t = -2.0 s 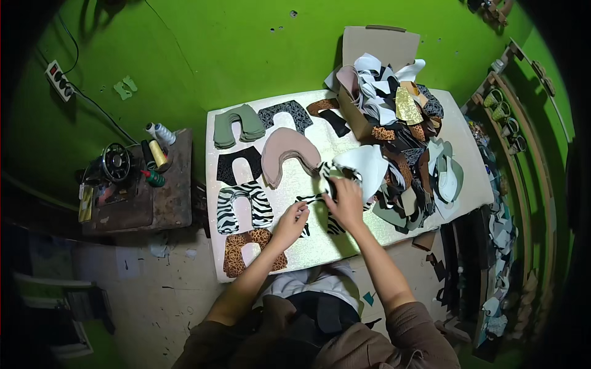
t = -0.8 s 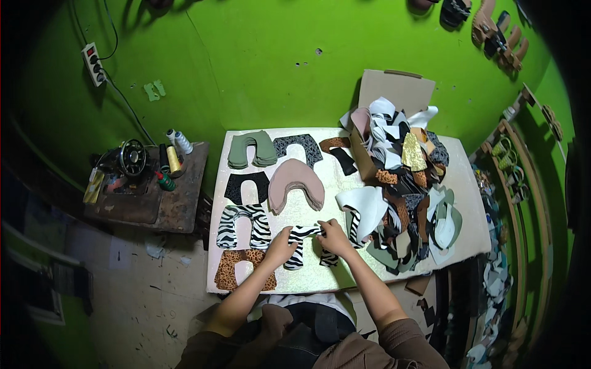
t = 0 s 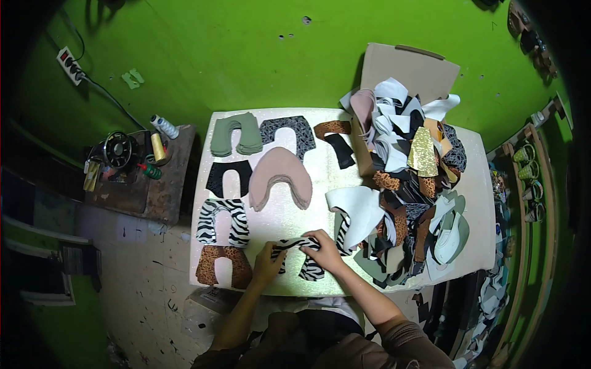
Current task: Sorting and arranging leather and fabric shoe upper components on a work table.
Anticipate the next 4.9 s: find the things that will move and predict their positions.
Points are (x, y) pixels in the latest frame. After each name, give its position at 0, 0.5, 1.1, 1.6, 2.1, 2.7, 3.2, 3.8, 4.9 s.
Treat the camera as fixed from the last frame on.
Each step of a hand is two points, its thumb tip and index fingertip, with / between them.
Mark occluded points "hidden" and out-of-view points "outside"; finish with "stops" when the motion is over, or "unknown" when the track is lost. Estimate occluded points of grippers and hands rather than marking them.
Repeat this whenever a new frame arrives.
zebra-print shoe upper: (297, 246) (228, 221) (221, 211) (225, 206) (229, 213) stops
leopard-print shoe upper: hidden hidden hidden hidden hidden (388, 218) (416, 197) (385, 208) (403, 219)
left hand: (284, 252)/(278, 245) (220, 229)/(213, 216) (212, 220)/(208, 206) (230, 230)/(223, 211) (295, 245)/(295, 230) (374, 238)/(375, 225) (402, 224)/(393, 199) (391, 213)/(391, 213) (389, 222)/(384, 218)
right hand: (303, 248)/(307, 235) (256, 227)/(262, 213) (250, 220)/(255, 206) (238, 226)/(243, 209) (299, 247)/(300, 238) (395, 229)/(393, 226) (423, 190)/(419, 186) (395, 229)/(394, 212) (421, 217)/(416, 213)

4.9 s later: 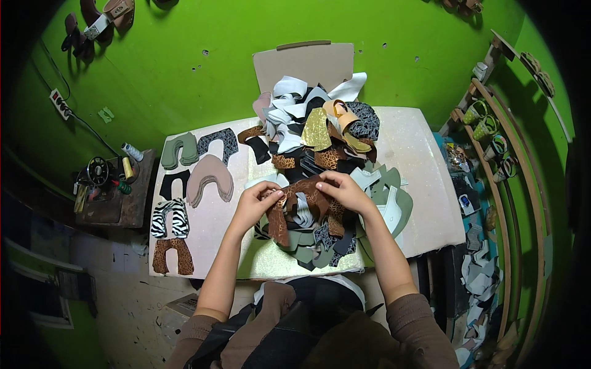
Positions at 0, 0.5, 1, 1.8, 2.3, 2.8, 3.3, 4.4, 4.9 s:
leopard-print shoe upper: (297, 192) (273, 181) (247, 188) (243, 192) (257, 176) (272, 178) (282, 184) (269, 189) (285, 188)
left hand: (280, 195)/(279, 194) (251, 181)/(253, 179) (236, 181)/(238, 171) (235, 182)/(236, 172) (267, 177)/(260, 163) (282, 184)/(279, 167) (287, 195)/(285, 171) (258, 176)/(261, 161) (278, 191)/(280, 168)
right hand: (316, 187)/(314, 185) (297, 184)/(295, 176) (302, 189)/(289, 187) (298, 171)/(295, 168) (285, 197)/(285, 194) (293, 200)/(295, 192) (293, 201)/(295, 193) (298, 191)/(292, 188) (292, 178)/(288, 173)

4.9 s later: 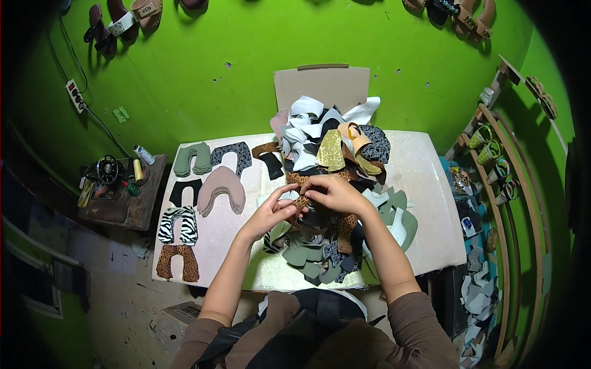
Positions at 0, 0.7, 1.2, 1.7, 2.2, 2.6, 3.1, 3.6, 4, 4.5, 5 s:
leopard-print shoe upper: (300, 204) (288, 230) (251, 216) (199, 231) (183, 254) (180, 254) (171, 251) (176, 253) stops
left hand: (294, 207)/(296, 185) (289, 229)/(293, 203) (244, 220)/(240, 192) (192, 235)/(197, 234) (176, 263)/(176, 261) (174, 261)/(173, 258) (168, 257)/(167, 252) (185, 263)/(183, 251) (185, 259)/(184, 248) (184, 267)/(184, 253) (179, 263)/(180, 252)
right hand: (308, 195)/(304, 190) (295, 224)/(293, 205) (266, 215)/(266, 213) (215, 232)/(214, 233) (201, 261)/(204, 261) (199, 258)/(204, 257) (197, 259)/(198, 250) (189, 261)/(186, 251) (189, 259)/(188, 250) (187, 270)/(187, 253) (193, 271)/(191, 255)

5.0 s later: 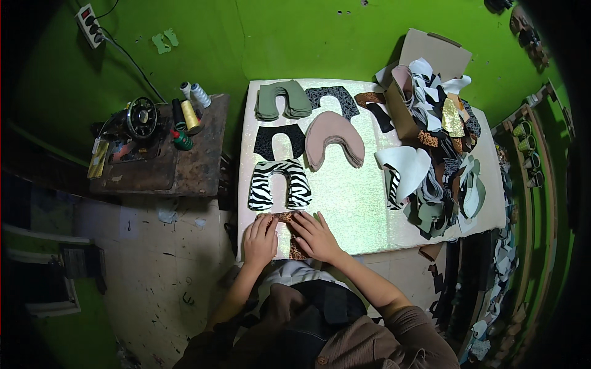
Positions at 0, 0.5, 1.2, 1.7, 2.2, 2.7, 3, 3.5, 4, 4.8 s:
leopard-print shoe uppers with brown backing: hidden hidden (450, 186) (461, 186) (465, 145) (460, 158) (462, 159) (438, 150) (445, 150) (456, 162)
left hand: (276, 234)/(277, 220) (360, 215)/(361, 208) (443, 180)/(435, 179) (458, 166)/(458, 161) (450, 158)/(446, 151) (459, 158)/(454, 154) (461, 156)/(456, 154) (441, 146)/(433, 138) (445, 148)/(436, 131) (460, 160)/(453, 145)
right hand: (298, 240)/(294, 221) (369, 217)/(367, 209) (462, 185)/(459, 182) (480, 165)/(482, 154) (477, 145)/(476, 142) (468, 162)/(469, 147) (466, 166)/(463, 160) (444, 182)/(443, 175) (471, 154)/(466, 155) (460, 160)/(455, 158)

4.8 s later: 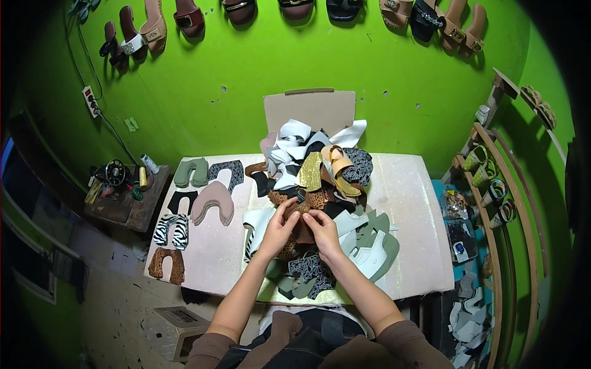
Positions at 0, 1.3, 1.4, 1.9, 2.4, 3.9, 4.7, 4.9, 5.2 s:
leopard-print shoe uppers with brown backing: (298, 217) (290, 224) (288, 222) (239, 224) (179, 251) (161, 254) stops
left hand: (296, 213)/(295, 199) (286, 218)/(292, 191) (280, 216)/(285, 190) (232, 216)/(230, 199) (183, 250)/(189, 251) (176, 264)/(175, 252) (175, 272)/(174, 257) (185, 271)/(188, 258) (232, 260)/(235, 247)
right hand: (306, 214)/(304, 213) (299, 222)/(294, 216) (296, 222)/(294, 219) (262, 232)/(262, 225) (209, 260)/(209, 258) (180, 261)/(179, 252) (177, 270)/(180, 255) (193, 267)/(193, 255) (234, 252)/(234, 241)

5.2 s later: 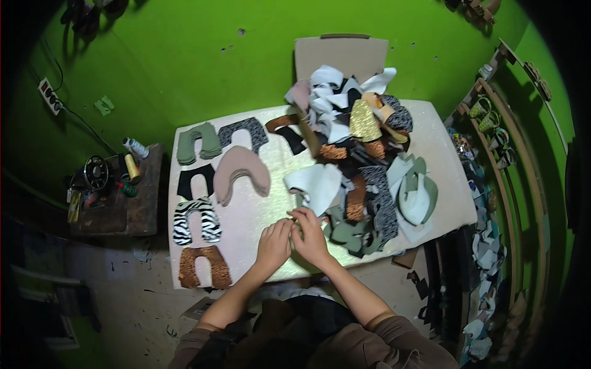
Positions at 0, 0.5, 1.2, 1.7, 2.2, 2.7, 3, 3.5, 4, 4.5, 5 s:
pink shoe upper with white backing: (316, 184) (308, 180) (351, 166) (306, 173) (242, 176) (240, 161) (237, 162) (236, 160) (238, 165) stops
pink shoe upper: hidden hidden hidden hidden (347, 181) (347, 181) (347, 181) (347, 181) (360, 172) (347, 186) (306, 181)
left hand: (288, 236)/(290, 221) (318, 200)/(310, 183) (332, 182)/(325, 174) (288, 177)/(285, 177) (234, 190)/(235, 188) (227, 169)/(224, 167) (227, 172)/(224, 168) (242, 188)/(234, 172) (313, 185)/(310, 179) (333, 183)/(328, 174) (282, 185)/(282, 183)
right hand: (295, 226)/(292, 214) (331, 181)/(324, 174) (357, 152)/(354, 148) (318, 171)/(312, 169) (267, 185)/(262, 187) (262, 170)/(263, 166) (265, 171)/(267, 165) (269, 188)/(264, 175) (331, 180)/(330, 176) (363, 185)/(366, 178) (329, 179)/(326, 182)

